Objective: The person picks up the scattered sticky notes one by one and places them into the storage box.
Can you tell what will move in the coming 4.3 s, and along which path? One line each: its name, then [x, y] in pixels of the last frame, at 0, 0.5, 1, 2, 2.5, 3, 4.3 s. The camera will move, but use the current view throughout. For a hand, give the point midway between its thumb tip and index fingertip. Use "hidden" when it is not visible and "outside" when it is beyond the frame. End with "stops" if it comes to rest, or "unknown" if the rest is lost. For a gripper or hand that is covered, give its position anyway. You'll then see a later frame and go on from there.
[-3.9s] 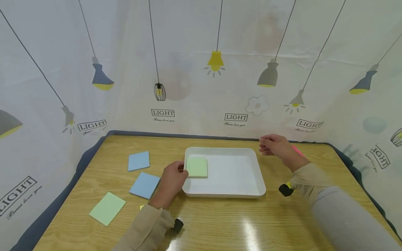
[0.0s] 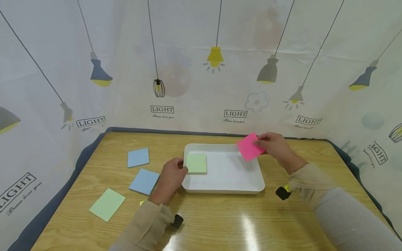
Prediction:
pink sticky note pad: [251, 147] [226, 156] [218, 162] [217, 165] stops
right hand: [253, 140] [229, 149] [223, 154] [226, 159] [234, 151] [252, 150] [254, 161]

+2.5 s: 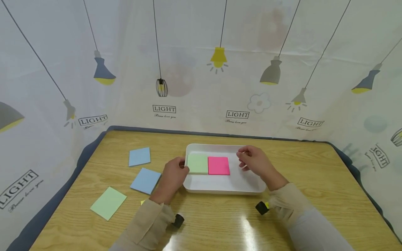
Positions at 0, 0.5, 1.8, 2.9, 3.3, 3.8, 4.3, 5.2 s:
yellow sticky note pad: [143, 202] [143, 202] [143, 202] [143, 202] [143, 202] [159, 210] [161, 208] [163, 212]
left hand: [189, 161] [189, 161] [189, 161] [170, 152] [171, 181] [167, 203] [166, 203] [169, 207]
right hand: [236, 152] [254, 151] [256, 162] stops

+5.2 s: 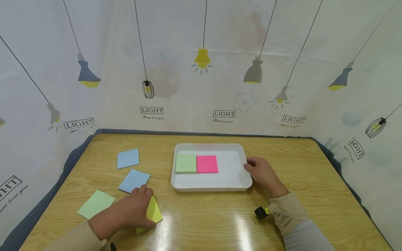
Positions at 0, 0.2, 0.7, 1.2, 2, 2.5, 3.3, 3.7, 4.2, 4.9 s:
yellow sticky note pad: [152, 212] [152, 212] [152, 208] [174, 174] [201, 156] [208, 158] [206, 162] stops
left hand: [157, 207] [157, 206] [159, 198] [172, 168] [196, 150] [203, 153] [199, 160] [198, 160] [198, 159] [173, 138]

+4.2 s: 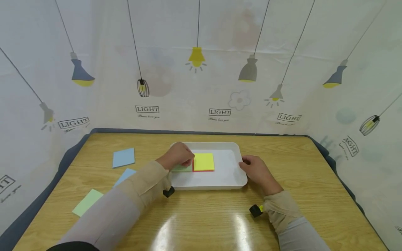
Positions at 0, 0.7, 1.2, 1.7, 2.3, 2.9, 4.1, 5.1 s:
blue sticky note pad: [126, 176] [126, 176] [126, 176] [131, 180] [130, 182] [132, 182] [161, 153] [215, 152]
left hand: [193, 157] [168, 137] [151, 160] [143, 180] [142, 181] [141, 182] [163, 148] [211, 149]

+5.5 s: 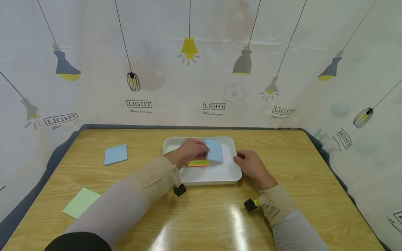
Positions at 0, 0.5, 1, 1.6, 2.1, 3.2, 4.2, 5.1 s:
blue sticky note pad: [214, 150] [219, 156] stops
left hand: [210, 148] [214, 152] [215, 153] [214, 154] [201, 148] [124, 145] [91, 190] [91, 196]

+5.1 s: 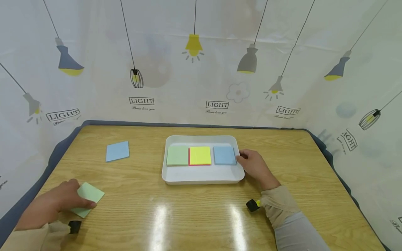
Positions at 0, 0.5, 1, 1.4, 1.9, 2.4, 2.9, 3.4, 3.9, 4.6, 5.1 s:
light green sticky note pad: [87, 199] [91, 193] [113, 174] [139, 148] [174, 140] [201, 139] [219, 147] [223, 152] stops
left hand: [93, 193] [99, 184] [116, 166] [138, 144] [170, 134] [195, 136] [212, 144] [216, 151] [216, 153] [206, 145] [177, 133]

